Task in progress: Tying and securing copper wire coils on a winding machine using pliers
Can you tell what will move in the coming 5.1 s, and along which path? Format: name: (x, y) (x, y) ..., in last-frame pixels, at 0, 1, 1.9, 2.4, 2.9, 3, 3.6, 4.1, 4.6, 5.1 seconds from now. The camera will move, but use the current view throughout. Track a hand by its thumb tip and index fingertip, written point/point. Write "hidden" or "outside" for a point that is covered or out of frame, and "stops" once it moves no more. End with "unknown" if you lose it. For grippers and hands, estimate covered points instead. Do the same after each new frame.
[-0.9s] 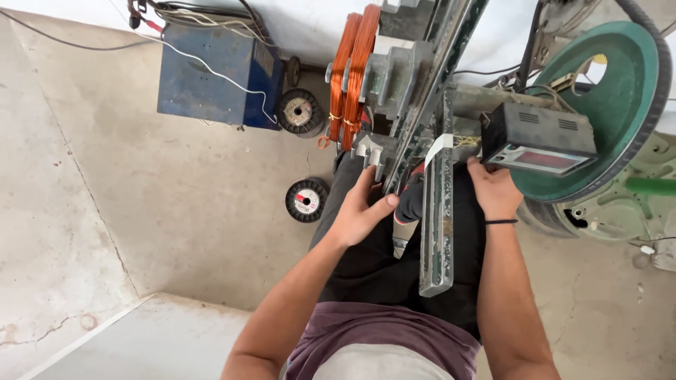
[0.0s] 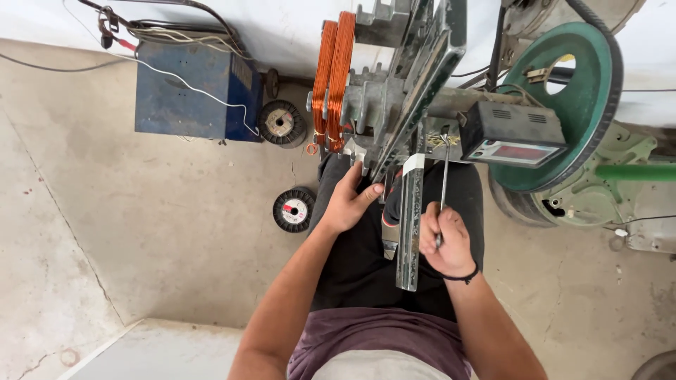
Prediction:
steel ring wrench: (444, 192) (427, 209) (427, 201) (428, 210) (436, 140) (436, 136) (460, 173) (448, 184) hidden hidden
metal winding frame with stepped formers: (404, 111) (399, 107) (402, 109) (405, 108) (402, 102) (400, 102) (405, 105) (407, 102) (403, 96) (406, 90)
left hand: (388, 183)/(377, 173) (383, 159)/(375, 168) (398, 166)/(394, 161) (399, 162)/(396, 157) (403, 175)/(393, 179) (403, 173)/(393, 180) (405, 164)/(393, 174) (407, 171)/(402, 170) (321, 107)/(339, 99) (335, 78)/(348, 89)
right hand: (451, 206)/(436, 231) (414, 229)/(428, 258) (421, 225)/(427, 193) (423, 222)/(434, 196) (447, 124)/(448, 109) (457, 128)/(453, 115) (428, 155)/(433, 145) (417, 170)/(424, 151) (352, 192)/(371, 172) (358, 182)/(373, 170)

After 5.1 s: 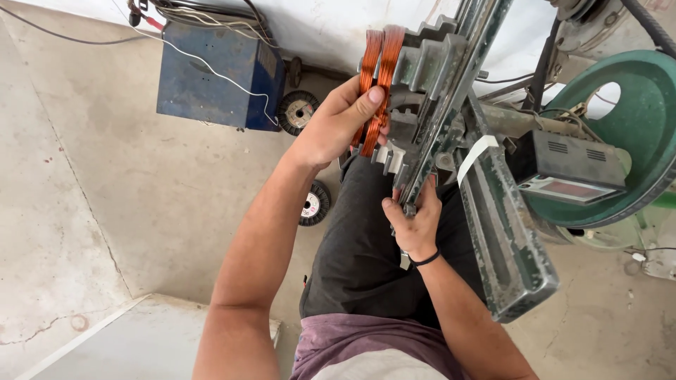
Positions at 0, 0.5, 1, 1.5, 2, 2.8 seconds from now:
bundle of copper wire coils: (378, 90) (374, 96) (388, 103) (389, 102) (385, 98) (335, 77)
steel ring wrench: hidden hidden (441, 222) (439, 219) (441, 216) (432, 211)
left hand: (381, 93)/(391, 103) (337, 57)/(352, 66) (387, 87)/(394, 66) (376, 115)/(382, 89) (360, 105)/(368, 91) (295, 46)/(294, 42)
right hand: (386, 196)/(402, 185) (385, 204)/(400, 189) (422, 225)/(407, 188) (424, 222)/(408, 189) (425, 222)/(409, 189) (417, 217)/(404, 186)

